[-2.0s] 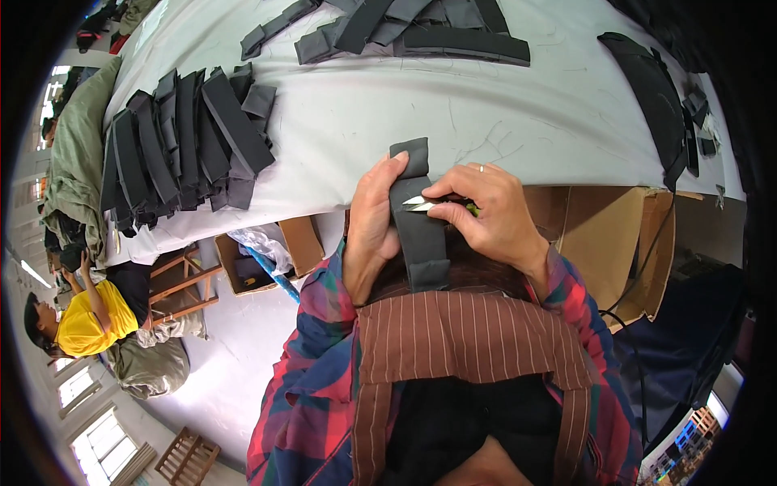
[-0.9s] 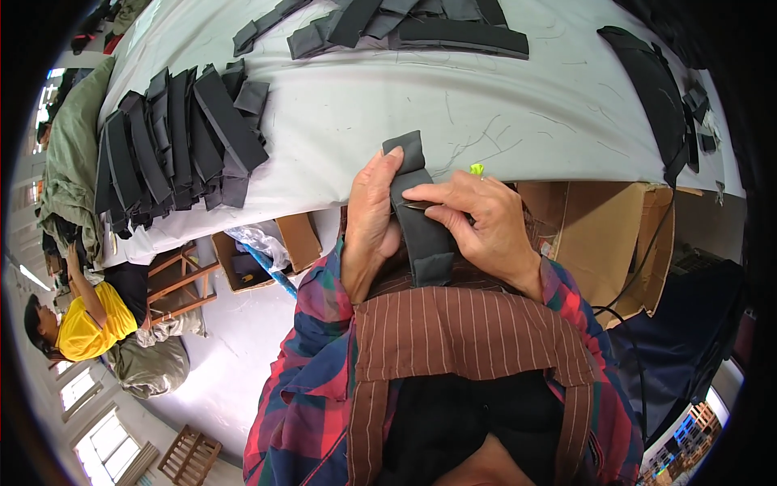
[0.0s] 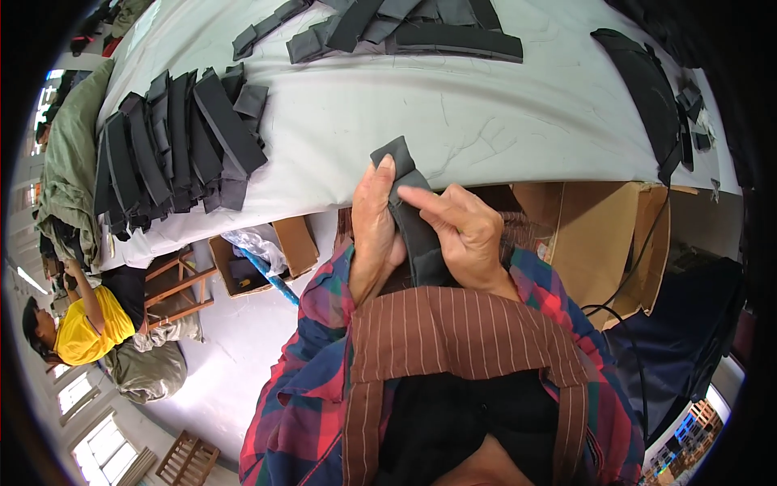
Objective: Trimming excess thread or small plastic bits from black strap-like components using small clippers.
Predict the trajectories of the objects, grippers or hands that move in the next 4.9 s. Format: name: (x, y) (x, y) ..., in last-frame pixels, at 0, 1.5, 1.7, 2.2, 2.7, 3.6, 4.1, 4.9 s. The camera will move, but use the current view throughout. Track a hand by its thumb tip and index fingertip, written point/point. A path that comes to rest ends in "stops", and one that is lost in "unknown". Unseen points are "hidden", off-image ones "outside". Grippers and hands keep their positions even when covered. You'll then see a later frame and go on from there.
black fabric strap: (410, 219) (419, 219) (419, 219) (420, 222) (425, 225) (435, 210) (418, 226) (415, 226)
thread clippers with green ribbon: hidden (441, 207) (441, 207) (445, 211) (442, 212) (486, 167) (435, 297) (430, 218)
left hand: (381, 160)/(401, 155) (393, 157)/(416, 156) (396, 158)/(419, 154) (395, 160)/(418, 155) (404, 161)/(425, 160) (438, 224)/(429, 172) (386, 210)/(403, 213) (413, 227)/(414, 209)
right hand: (428, 219)/(403, 193) (438, 216)/(440, 196) (438, 215)/(442, 198) (441, 220)/(442, 201) (443, 219)/(441, 201) (447, 179)/(452, 168) (428, 271)/(425, 270) (438, 221)/(429, 199)

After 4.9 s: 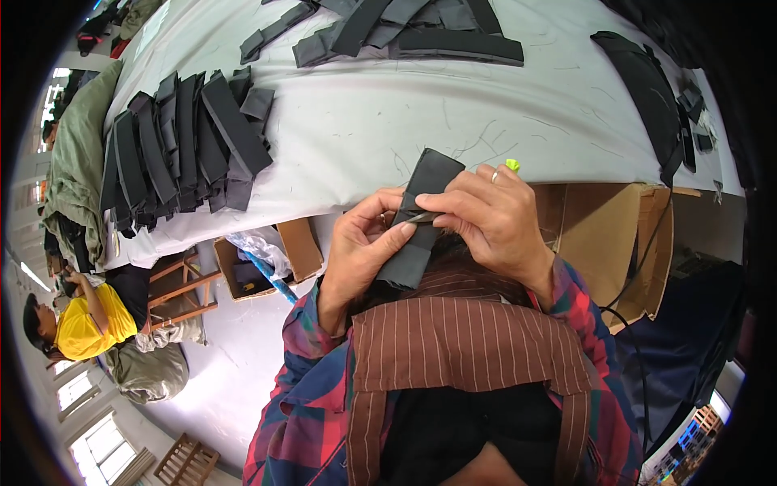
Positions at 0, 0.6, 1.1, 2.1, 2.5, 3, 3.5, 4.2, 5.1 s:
black fabric strap: (416, 226) (399, 102) (391, 140) (400, 113) (403, 121) (372, 139) (376, 148) (379, 147) hidden
thread clippers with green ribbon: (431, 217) (500, 209) (454, 231) (483, 175) (457, 151) (459, 169) (470, 167) (468, 177) (467, 176)
left hand: (414, 227)/(415, 210) (388, 176)/(380, 170) (392, 163)/(373, 148) (385, 151)/(393, 137) (384, 146)/(387, 132) (358, 119)/(347, 109) (366, 133)/(336, 113) (380, 149)/(350, 121) unknown
right hand: (439, 221)/(430, 199) (491, 197)/(469, 171) (455, 215)/(437, 197) (455, 177)/(454, 155) (436, 155)/(447, 144) (461, 169)/(455, 160) (455, 173)/(460, 155) (455, 175)/(459, 165) (458, 177)/(465, 167)

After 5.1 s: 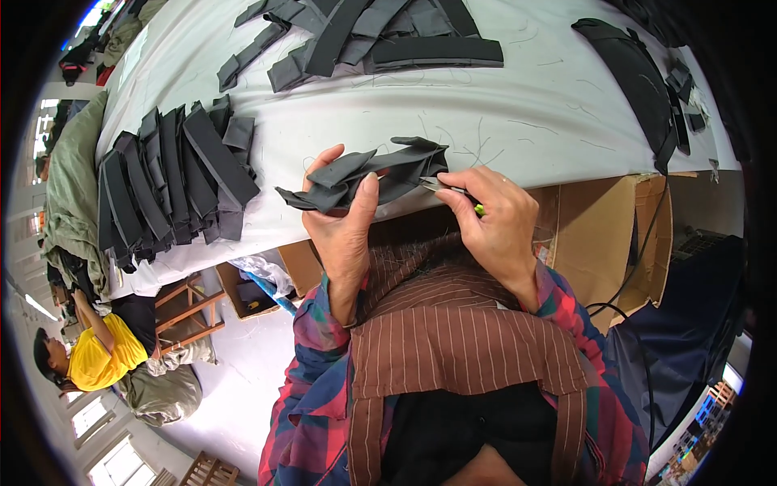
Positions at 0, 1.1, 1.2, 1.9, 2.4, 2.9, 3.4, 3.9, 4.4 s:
black fabric strap: hidden (365, 177) (365, 176) (365, 174) (368, 165) (385, 200) (387, 214) (400, 226) (400, 237)
thread clippers with green ribbon: (453, 191) (430, 184) (420, 186) (404, 178) (440, 164) (417, 166) (440, 154) (415, 141) (416, 156)
right hand: (444, 193)/(451, 182) (436, 186)/(435, 176) (428, 188)/(425, 178) (425, 185)/(422, 177) (444, 167)/(436, 157) (425, 171)/(412, 153) (438, 160)/(432, 143) (418, 149)/(414, 137) (428, 150)/(417, 139)

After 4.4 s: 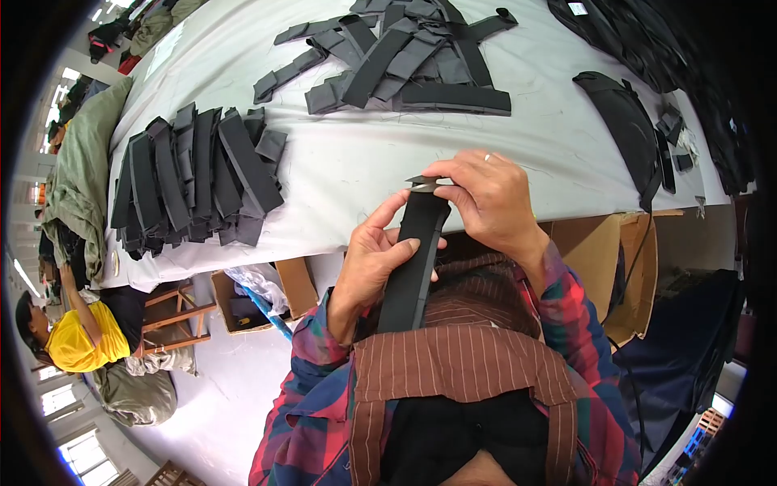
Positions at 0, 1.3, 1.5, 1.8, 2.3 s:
black fabric strap: (413, 258) (413, 214) (412, 215) (399, 241) (402, 240)
thread clippers with green ribbon: (437, 186) (423, 221) (420, 222) (444, 217) (443, 222)
left hand: (416, 244)/(412, 192) (415, 234)/(406, 191) (414, 236)/(409, 193) (391, 226)/(398, 207) (410, 231)/(402, 202)
right hand: (447, 182)/(440, 171) (425, 225)/(425, 213) (425, 224)/(427, 218) (441, 219)/(442, 209) (442, 225)/(444, 219)

